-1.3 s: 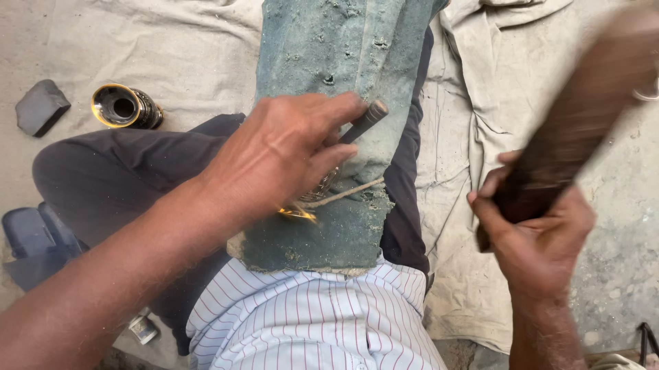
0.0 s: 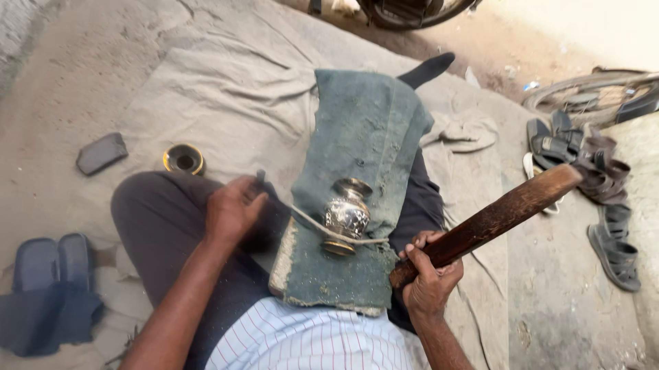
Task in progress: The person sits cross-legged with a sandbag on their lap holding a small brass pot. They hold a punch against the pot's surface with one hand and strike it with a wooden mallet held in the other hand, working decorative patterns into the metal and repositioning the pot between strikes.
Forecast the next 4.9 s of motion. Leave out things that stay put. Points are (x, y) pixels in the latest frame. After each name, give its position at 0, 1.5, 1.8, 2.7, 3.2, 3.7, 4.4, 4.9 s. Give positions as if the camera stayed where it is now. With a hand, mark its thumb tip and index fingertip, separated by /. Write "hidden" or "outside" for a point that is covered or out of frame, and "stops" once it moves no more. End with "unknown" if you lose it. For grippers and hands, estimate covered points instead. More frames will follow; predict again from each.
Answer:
wooden mallet: (486, 226) (466, 182) (484, 163) (452, 191) (485, 149) (500, 146) (504, 135) (470, 139)
dark metal punch: (268, 190) (345, 191) (348, 191) (359, 197) (354, 190) (350, 187) (349, 185) (344, 185)
small engraved brass pot: (346, 217) (348, 233) (348, 236) (353, 241) (349, 239) (347, 236) stops
left hand: (276, 185)/(265, 168) (349, 212)/(343, 188) (353, 214)/(344, 179) (361, 217)/(354, 190) (359, 212)/(351, 186) (355, 211)/(345, 182) (352, 208)/(343, 178) (352, 205)/(344, 177)
right hand: (410, 247)/(427, 240) (431, 251)/(445, 228) (449, 239)/(459, 215) (500, 218)/(482, 187) (497, 207)/(488, 182) (510, 222)/(499, 203) (480, 184)/(484, 175) (471, 188)/(464, 155)

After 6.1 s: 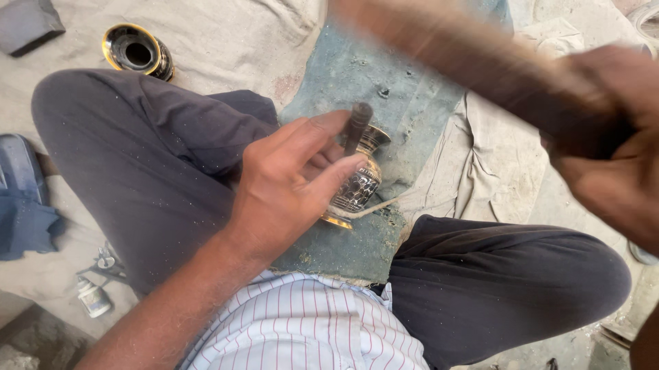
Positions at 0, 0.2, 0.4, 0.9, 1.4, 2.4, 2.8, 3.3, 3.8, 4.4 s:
wooden mallet: (484, 67) (581, 65) (607, 58) (475, 108) (537, 47) (523, 36) (454, 42) (593, 53) (549, 43) (452, 82)
dark metal punch: (355, 129) (356, 130) (358, 127) (358, 132) (323, 122) (338, 121) (340, 122) (338, 123) (340, 121) (343, 128)
left hand: (361, 165)/(356, 117) (360, 165)/(354, 118) (360, 163)/(353, 116) (361, 162)/(354, 116) (349, 144)/(334, 133) (361, 150)/(345, 125) (361, 149)/(348, 120) stops
right hand: (559, 143)/(560, 96) (541, 135)/(553, 86) (556, 130)/(563, 112) (565, 143)/(561, 96) (617, 99)/(589, 85) (600, 85)/(565, 50) (586, 88)/(546, 56) (573, 93)/(534, 55) (568, 97)/(531, 55) (569, 107)/(524, 53)

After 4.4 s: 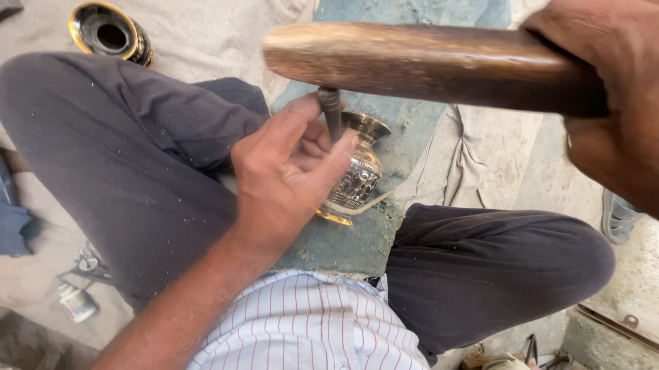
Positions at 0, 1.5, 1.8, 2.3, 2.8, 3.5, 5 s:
wooden mallet: (443, 68) (541, 46) (616, 47) (599, 170) (469, 123) (498, 123) (510, 201)
dark metal punch: (332, 115) (342, 116) (359, 120) (346, 122) (355, 127) (375, 135) (400, 164)
small engraved brass pot: (353, 173) (354, 174) (354, 178) (350, 175) (350, 176) (350, 180) (337, 196)
left hand: (348, 139)/(335, 103) (358, 147)/(341, 118) (363, 153)/(353, 112) (356, 155)/(344, 103) (361, 161)/(353, 128) (367, 165)/(373, 120) (387, 186)/(418, 150)
right hand: (559, 93)/(515, 38) (569, 109)/(534, 77) (538, 122)/(528, 73) (544, 128)/(563, 125) (509, 176)/(522, 150) (517, 200)/(542, 190) (455, 248)/(472, 217)

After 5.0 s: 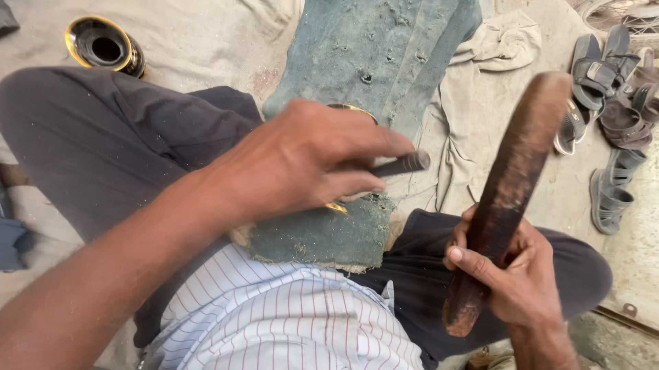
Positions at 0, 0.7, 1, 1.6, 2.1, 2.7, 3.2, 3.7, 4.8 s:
wooden mallet: (507, 200) (479, 242) (453, 237) (524, 235) (540, 229) (529, 217) (535, 217) (495, 211) (489, 188)
dark metal punch: (396, 166) (403, 202) (404, 204) (405, 196) (406, 186) (407, 182) (406, 180) (405, 179) (403, 167)
left hand: (385, 189)/(413, 152) (374, 204)/(411, 191) (372, 201)/(406, 192) (376, 207)/(425, 187) (379, 203)/(424, 179) (380, 199)/(426, 174) (381, 196)/(426, 172) (381, 195)/(422, 166) (386, 186)/(426, 151)
right hand: (455, 249)/(470, 218) (430, 247)/(442, 241) (437, 250)/(450, 247) (447, 249)/(458, 242) (455, 243)/(467, 236) (466, 240)/(479, 228) (465, 239)/(479, 229) (477, 241)/(487, 224) (476, 218)/(485, 208)

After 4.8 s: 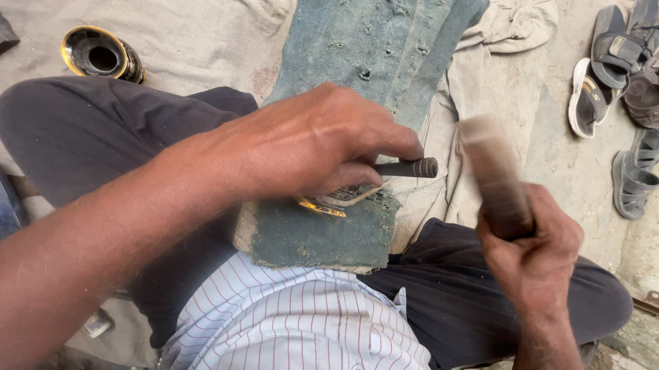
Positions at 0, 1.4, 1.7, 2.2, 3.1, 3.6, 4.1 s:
wooden mallet: (496, 180) (517, 176) (480, 179) (586, 167) (529, 157) (597, 172) (584, 119)
dark metal punch: (402, 169) (407, 163) (405, 158) (404, 154) (401, 149) (399, 145) (397, 142)
left hand: (386, 188)/(426, 151) (384, 184)/(422, 152) (383, 178)/(417, 149) (385, 172)/(417, 143) (385, 168)/(416, 134) (381, 168)/(413, 129) (377, 168)/(408, 126)
right hand: (483, 211)/(492, 201) (486, 212)/(498, 194) (486, 206)/(497, 194) (496, 194)/(510, 184) (503, 192)/(510, 178) (498, 179)/(520, 163) (514, 168)/(524, 154)

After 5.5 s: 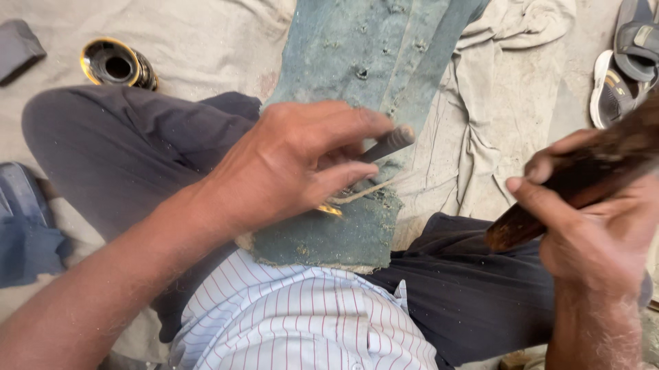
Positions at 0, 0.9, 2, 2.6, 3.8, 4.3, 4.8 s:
wooden mallet: (587, 173) (593, 198) (488, 149) (615, 95) (498, 192) (508, 235) (495, 197)
dark metal punch: (384, 146) (376, 147) (365, 139) (358, 128) (386, 174) (394, 180) (367, 87)
small engraved brass pot: (336, 191) (339, 186) (344, 183) (344, 180) (331, 196) (331, 198) (324, 167)
left hand: (377, 175)/(392, 131) (368, 174)/(378, 139) (364, 164)/(363, 125) (360, 158)/(360, 127) (369, 196)/(401, 156) (369, 198)/(407, 167) (355, 131)/(376, 76)
right hand: (518, 183)/(547, 161) (525, 188)/(561, 165) (539, 191)/(542, 148) (539, 172)/(543, 138) (462, 271)/(490, 241) (475, 284)/(504, 260) (443, 245)/(459, 220)

